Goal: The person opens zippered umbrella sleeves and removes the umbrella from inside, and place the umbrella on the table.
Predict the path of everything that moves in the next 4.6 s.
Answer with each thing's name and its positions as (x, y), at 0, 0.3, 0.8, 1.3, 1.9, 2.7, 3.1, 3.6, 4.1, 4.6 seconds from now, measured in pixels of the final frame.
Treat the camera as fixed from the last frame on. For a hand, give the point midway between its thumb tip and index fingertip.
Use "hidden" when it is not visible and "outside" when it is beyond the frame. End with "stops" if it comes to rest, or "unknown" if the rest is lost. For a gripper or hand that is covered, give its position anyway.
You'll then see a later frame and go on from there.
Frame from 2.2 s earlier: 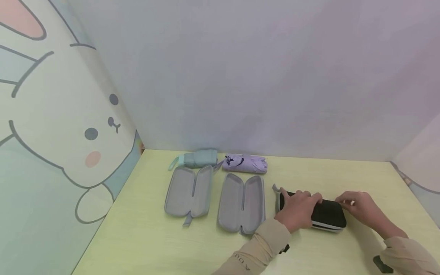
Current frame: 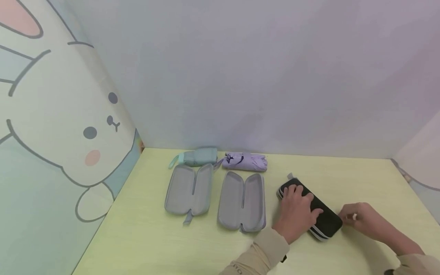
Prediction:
black zippered umbrella case: (310, 209) (310, 209) (310, 208) (310, 208) (309, 207) (308, 206) (308, 206) (309, 206) (309, 206) (319, 207)
left hand: (321, 206) (321, 207) (320, 207) (320, 206) (321, 210) (319, 209) (319, 208) (297, 200) (295, 208) (294, 209)
right hand: (347, 225) (343, 222) (337, 218) (340, 221) (331, 216) (325, 202) (325, 201) (311, 196) (316, 203) (354, 212)

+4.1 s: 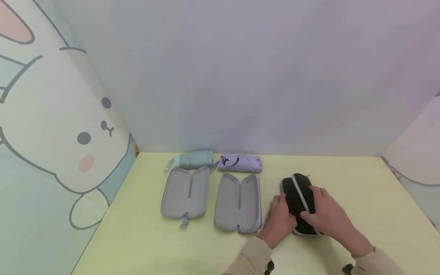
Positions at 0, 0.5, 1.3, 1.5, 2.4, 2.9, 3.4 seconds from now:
black zippered umbrella case: (304, 205) (314, 205) (314, 210) (313, 209) (309, 212) (314, 214) hidden
black folded umbrella: (297, 206) (297, 206) (301, 210) (301, 210) (305, 204) (308, 178) hidden
left hand: (291, 207) (290, 209) (291, 211) (290, 211) (293, 219) (292, 220) unknown
right hand: (311, 202) (348, 210) (311, 210) (304, 209) (307, 203) (307, 178) unknown

